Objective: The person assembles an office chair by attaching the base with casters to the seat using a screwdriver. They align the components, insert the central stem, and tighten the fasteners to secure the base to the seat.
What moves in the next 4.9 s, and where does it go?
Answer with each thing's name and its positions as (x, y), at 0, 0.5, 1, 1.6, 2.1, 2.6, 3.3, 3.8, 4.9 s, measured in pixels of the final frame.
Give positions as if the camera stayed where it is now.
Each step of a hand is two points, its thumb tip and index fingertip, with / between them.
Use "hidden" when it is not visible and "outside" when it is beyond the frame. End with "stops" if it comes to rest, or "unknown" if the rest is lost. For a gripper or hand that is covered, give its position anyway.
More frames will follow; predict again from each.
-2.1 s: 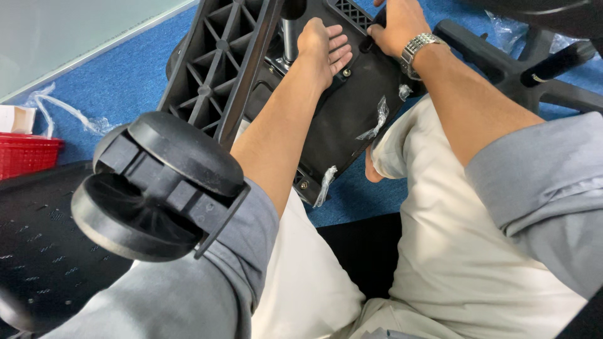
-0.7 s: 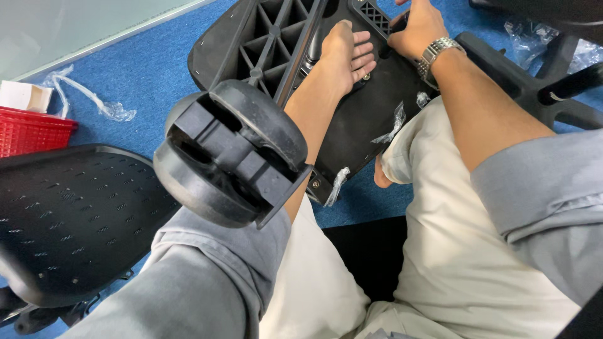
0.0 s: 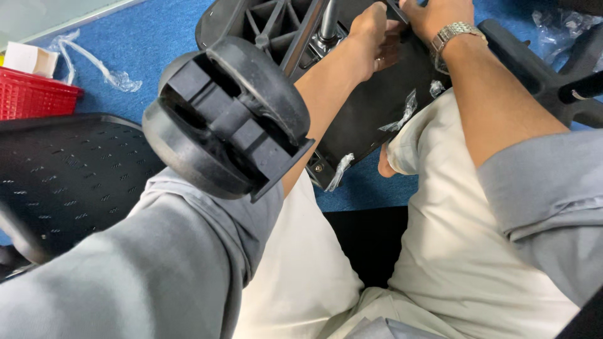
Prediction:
black-handled screwdriver: (398, 17) (410, 30) (410, 28) (407, 34) (402, 33) (408, 29) (414, 14) (421, 13) (416, 13)
left hand: (382, 7)/(403, 25) (380, 2)/(400, 16) (388, 0)/(402, 13) outside/(392, 15) outside/(387, 7) outside/(373, 0) outside/(376, 3) outside/(351, 4) (354, 3)/(354, 5)
right hand: (406, 6)/(425, 3) (410, 15)/(424, 11) (412, 14)/(423, 12) (421, 8)/(430, 7) (401, 10)/(419, 6) (407, 6)/outside (407, 23)/outside (420, 19)/outside (413, 14)/outside

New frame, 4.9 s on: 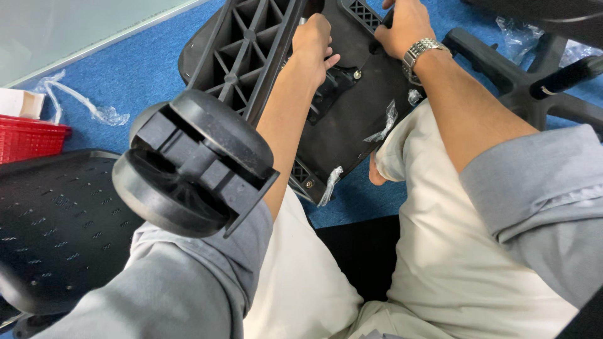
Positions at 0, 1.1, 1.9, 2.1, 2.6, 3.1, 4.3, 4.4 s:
black-handled screwdriver: (383, 30) (357, 41) (354, 38) (352, 40) (352, 39) (339, 102) (341, 109) (341, 109)
brass screw with washer: (357, 74) (357, 74) (371, 71) (370, 70) hidden hidden hidden hidden
left hand: (323, 25)/(325, 26) (361, 60)/(348, 47) (354, 53)/(344, 48) (353, 55)/(343, 51) (357, 51)/(345, 40) (365, 48)/(351, 36) (372, 51)/(355, 40) (372, 51)/(354, 37)
right hand: (380, 31)/(390, 4) (388, 10)/(383, 16) (370, 73)/(376, 70) (371, 70)/(374, 68) (369, 72)/(378, 71) (369, 72)/(376, 70) (374, 70)/(380, 68) (375, 71)/(382, 68)

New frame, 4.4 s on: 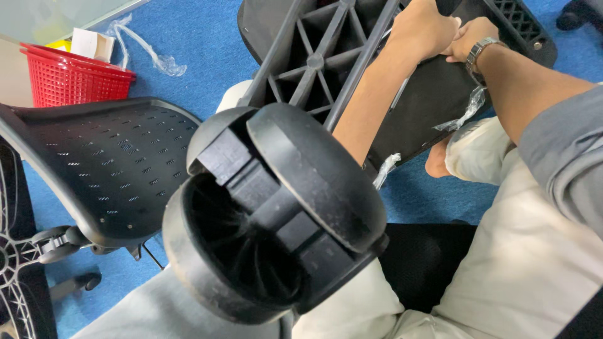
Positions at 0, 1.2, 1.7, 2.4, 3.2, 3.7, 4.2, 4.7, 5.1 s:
black-handled screwdriver: (400, 91) (409, 39) (405, 26) (422, 26) (552, 65) outside outside (578, 196) (382, 167)
brass screw with washer: hidden (427, 28) (424, 28) (544, 27) outside outside outside hidden hidden
left hand: (455, 21)/(434, 3) (415, 17)/(416, 25) (410, 29)/(406, 34) (418, 35)/(424, 30) (501, 53)/(504, 60) (559, 93)/(555, 89) outside (384, 122)/(394, 122) (341, 148)/(347, 146)
right hand: (444, 46)/(453, 44) (430, 13)/(427, 24) (434, 23)/(431, 15) (432, 24)/(439, 23) outside outside outside/(597, 133) (525, 98)/(515, 105) (375, 129)/(374, 131)

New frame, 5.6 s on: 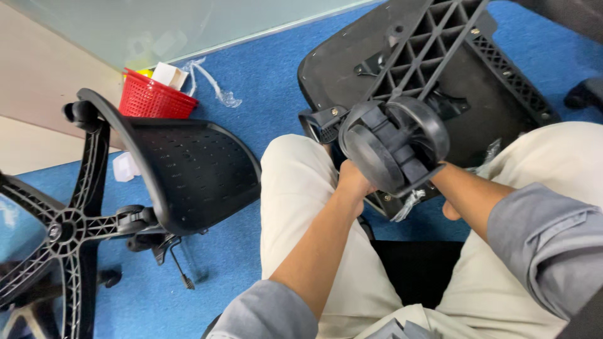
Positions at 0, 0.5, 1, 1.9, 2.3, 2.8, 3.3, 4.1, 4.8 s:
black five-leg chair base with casters: (438, 38) (438, 38) outside outside outside outside outside (203, 7) (232, 34)
black-handled screwdriver: (418, 175) (409, 171) (400, 167) stops
left hand: (380, 157)/(384, 160) (343, 73)/(389, 79) (443, 22)/(462, 28) (423, 66)/(445, 67) (432, 71)/(445, 74) (408, 85)/(432, 84) (244, 76)/(280, 52) (158, 92)/(196, 74) (184, 100)/(221, 92)
right hand: (389, 148)/(391, 145) (436, 87)/(436, 77) outside outside (550, 79)/outside (554, 46)/outside (378, 28)/outside (278, 62)/(297, 22) (290, 82)/(306, 46)

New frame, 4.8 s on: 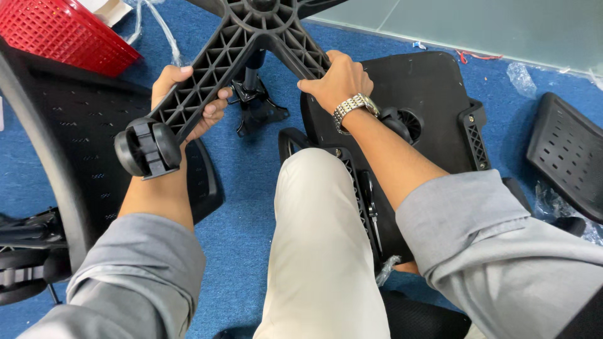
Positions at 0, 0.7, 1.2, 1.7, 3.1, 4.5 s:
black five-leg chair base with casters: (261, 14) (248, 13) (270, 6) stops
black-handled screwdriver: (370, 205) (370, 205) (370, 205) (370, 205) (454, 164) (491, 163)
black chair seat with armrests: (410, 141) (410, 141) (410, 141) (452, 153) (496, 152) (519, 158)
crumpled clear plastic scrap: (387, 270) (387, 270) (387, 270) (387, 270) (387, 270) (460, 217)
left hand: (184, 66)/(227, 70) (197, 97)/(214, 84) (285, 117)/(291, 119) (361, 147)/(355, 147) (408, 160)/(400, 153) (467, 133)/(457, 135)
right hand: (302, 85)/(329, 55) (296, 82)/(320, 55) (468, 88)/(472, 77) (416, 211)/(419, 209) (421, 162)/(423, 164) (430, 214)/(429, 221)

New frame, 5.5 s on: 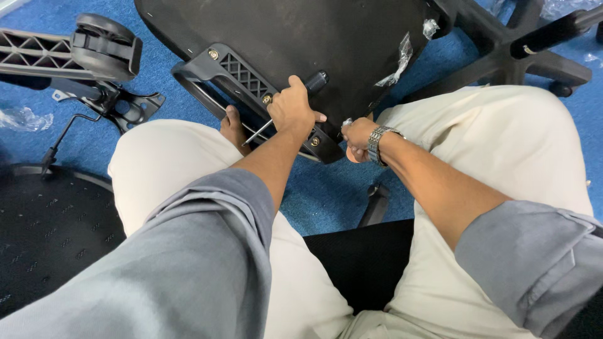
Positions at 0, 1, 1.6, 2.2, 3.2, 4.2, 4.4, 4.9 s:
black-handled screwdriver: (294, 102) (311, 87) (269, 59) (303, 63) (357, 141) (356, 144) (354, 144) (359, 144)
crumpled clear plastic scrap: (347, 124) (369, 98) (317, 112) hidden hidden hidden hidden hidden
left hand: (323, 118)/(298, 96) (316, 106)/(294, 91) (282, 47)/(278, 55) (308, 82)/(307, 61) (351, 157)/(358, 159) (312, 120)/(320, 122) (316, 123)/(323, 125) (285, 92)/(282, 90)
right hand: (343, 129)/(348, 137) (363, 118)/(365, 124) (333, 109)/(333, 108) (298, 35)/(310, 33) (354, 141)/(358, 137) (358, 136)/(370, 145) (363, 133)/(373, 147) (359, 134)/(365, 148)

